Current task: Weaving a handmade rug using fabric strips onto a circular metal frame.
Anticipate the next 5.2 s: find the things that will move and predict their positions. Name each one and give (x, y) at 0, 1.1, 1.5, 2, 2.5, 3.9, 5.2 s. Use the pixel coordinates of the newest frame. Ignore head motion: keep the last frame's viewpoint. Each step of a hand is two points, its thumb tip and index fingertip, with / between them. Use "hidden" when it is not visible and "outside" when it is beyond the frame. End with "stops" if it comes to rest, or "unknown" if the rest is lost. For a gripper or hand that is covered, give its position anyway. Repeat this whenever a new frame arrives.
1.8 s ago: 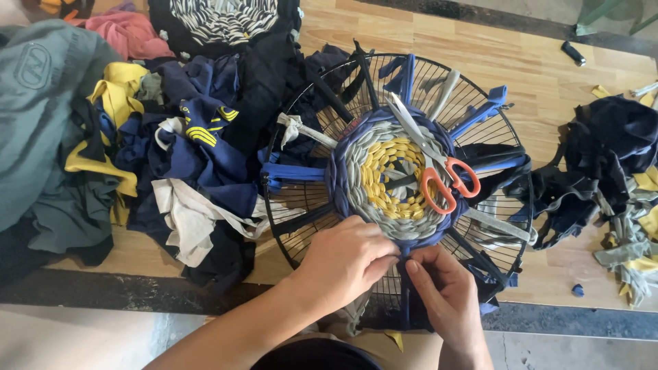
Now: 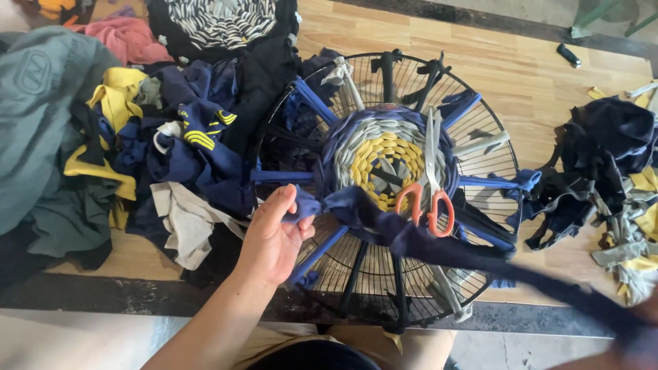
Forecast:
long navy fabric strip: (452, 252) (410, 238) (395, 229) (399, 228) (395, 224) (476, 284) (492, 282)
left hand: (287, 189)/(287, 209) (324, 221)/(326, 223) (348, 233)/(345, 232) (373, 253)/(371, 240) (368, 260)/(384, 240) (412, 243)/(415, 228) (370, 217)/(373, 207)
right hand: outside/(657, 199) (465, 245)/(467, 230) (396, 266)/(390, 245) (389, 245)/(397, 235) (393, 244)/(399, 235) (633, 335)/(594, 337) (608, 284)/(610, 280)

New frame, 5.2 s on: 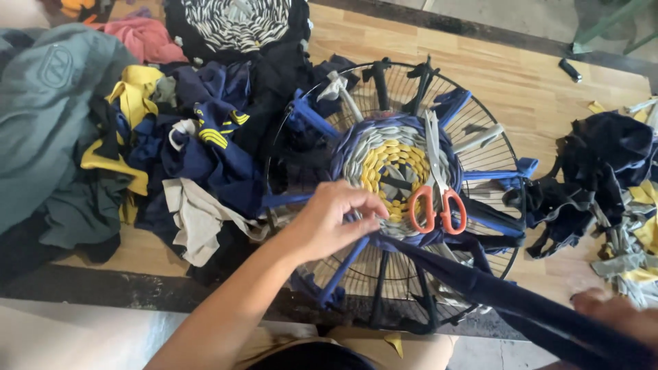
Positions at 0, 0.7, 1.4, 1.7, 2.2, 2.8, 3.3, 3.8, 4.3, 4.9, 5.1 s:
long navy fabric strip: (493, 293) (463, 253) (478, 275) (469, 275) (500, 287) (426, 302) (419, 309) (403, 290) (381, 273) (439, 274) (454, 280)
left hand: (378, 225)/(381, 215) (370, 239)/(383, 229) (393, 280)/(411, 248) (400, 273)/(399, 264) (332, 255)/(342, 237) (422, 333)/(431, 315) (394, 305)/(404, 267) (389, 298)/(395, 288) (373, 292)/(377, 282) (360, 292)/(368, 274) (330, 266)/(340, 253)
right hand: (608, 298)/(609, 294) (429, 262)/(424, 268) (500, 271)/(487, 269) (483, 271)/(477, 282) (523, 300)/(532, 293) (433, 314)/(430, 300) (424, 328)/(433, 299) (424, 298)/(422, 287) (396, 304)/(395, 281) (454, 302)/(459, 275) (480, 307)/(482, 286)

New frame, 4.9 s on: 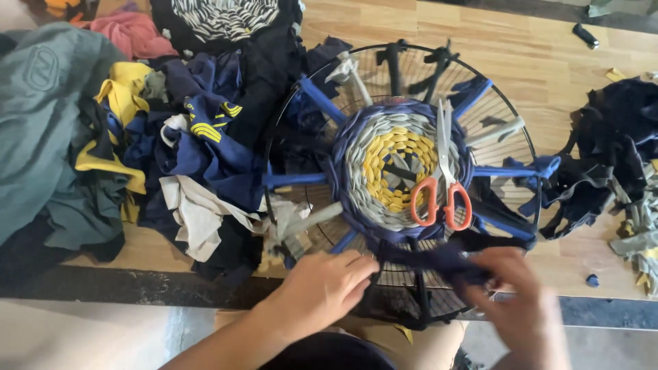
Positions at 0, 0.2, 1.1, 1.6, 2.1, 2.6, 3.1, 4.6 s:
long navy fabric strip: (447, 262) (463, 267) (398, 257) (401, 263) (494, 272) (403, 262) (444, 265) (392, 249)
left hand: (364, 283)/(371, 265) (333, 257)/(341, 244) (391, 298)/(397, 279) (379, 299)/(393, 284) (330, 261)/(339, 234) (324, 251)/(333, 203) (305, 236)/(339, 204) (376, 254)/(380, 245)
right hand: (463, 290)/(468, 263) (491, 294)/(494, 272) (436, 274)/(430, 264) (413, 288)/(404, 267) (562, 296)/(565, 283) (404, 267)/(406, 249) (473, 283)/(474, 267) (412, 288)/(422, 281)

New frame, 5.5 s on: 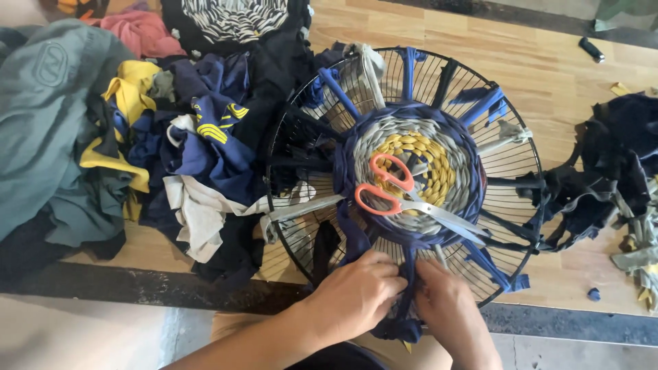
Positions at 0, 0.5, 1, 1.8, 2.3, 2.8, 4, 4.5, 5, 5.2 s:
orange-handled scissors: (415, 201) (415, 201) (415, 201) (415, 201) (415, 201) (415, 201) (419, 170) (416, 162) stops
long navy fabric strip: (360, 247) (460, 294) (428, 330) (436, 326) (449, 299) (435, 297) (411, 274) (399, 270) (444, 276) (474, 278)
left hand: (389, 300)/(402, 286) (338, 259)/(351, 245) (347, 222)/(367, 207) (360, 243)/(373, 228) (351, 242)/(357, 229) (341, 233)/(354, 223) (410, 331)/(412, 301) (397, 318)/(390, 309) (403, 336)/(406, 306) (385, 341)/(367, 319)
right hand: (422, 291)/(417, 272) (492, 306)/(492, 281) (461, 343)/(439, 324) (459, 333)/(440, 313) (469, 308)/(461, 281) (453, 312)/(446, 284) (439, 207)/(442, 195) (441, 276)/(443, 265) (462, 290)/(454, 265) (506, 294)/(500, 271)

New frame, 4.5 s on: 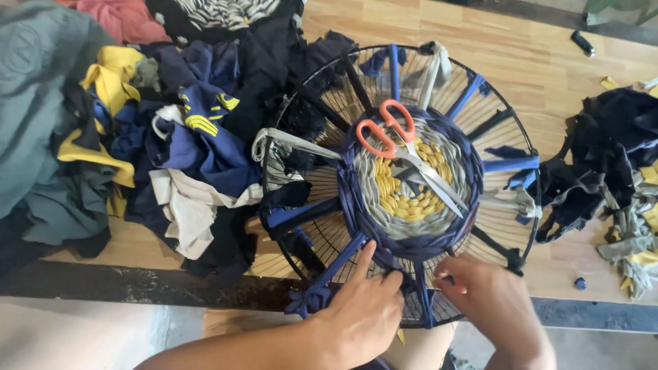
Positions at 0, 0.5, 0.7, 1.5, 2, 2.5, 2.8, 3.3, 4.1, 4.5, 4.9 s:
round wire frame with woven rug: (409, 180) (414, 182) (410, 185) (401, 176) (401, 178) (398, 177) (398, 176) (393, 180) (390, 180) (394, 184) (396, 185)
long navy fabric strip: (396, 269) (441, 275) (471, 277) (418, 287) (398, 283) (394, 268) (426, 270) (356, 263) (374, 285) (425, 294) (430, 308)
left hand: (393, 317)/(386, 308) (400, 335)/(402, 305) (382, 341)/(363, 319) (395, 336)/(407, 316) (386, 324)/(386, 303) (376, 321)/(392, 296) (372, 336)/(359, 323) (326, 313)/(308, 294) (323, 269)/(313, 266) (309, 253)/(302, 252) (396, 332)/(411, 314)
right hand: (437, 274)/(439, 263) (458, 288)/(450, 263) (500, 291)/(495, 268) (433, 304)/(427, 281) (424, 291)/(414, 270) (418, 289)/(414, 274) (432, 279)/(431, 265) (429, 283)/(433, 275) (384, 308)/(400, 298) (451, 319)/(458, 306) (429, 322)/(440, 312)

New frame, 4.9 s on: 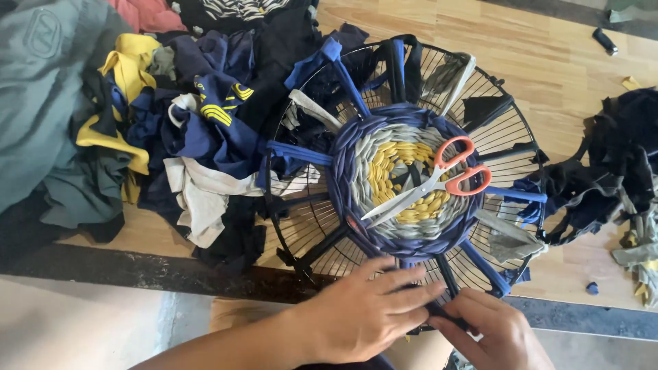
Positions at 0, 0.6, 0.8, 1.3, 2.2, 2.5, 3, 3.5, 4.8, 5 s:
orange-handled scissors: (432, 183) (432, 183) (432, 183) (432, 183) (432, 183) (447, 196) (446, 221) (523, 254) (456, 290) (452, 295)
long navy fabric strip: (437, 306) (396, 277) (410, 281) (471, 258) (425, 250) (424, 249) (419, 241) (415, 251) (398, 222) (406, 233)
left hand: (401, 329)/(417, 312) (378, 301)/(377, 303) (374, 302)/(373, 301) (368, 311)/(349, 303) (392, 287)/(407, 269) (405, 264)/(412, 241) (418, 260)/(418, 253) (423, 262)/(423, 256) (399, 226)/(405, 228) (406, 237)/(408, 240)
right hand: (435, 320)/(446, 311) (413, 303)/(407, 277) (409, 300)/(405, 286) (461, 267)/(462, 263) (456, 265)/(459, 253) (478, 213)/(477, 181) (460, 245)/(473, 210) (459, 287)/(471, 281) (454, 328)/(452, 296) (450, 332)/(448, 298)

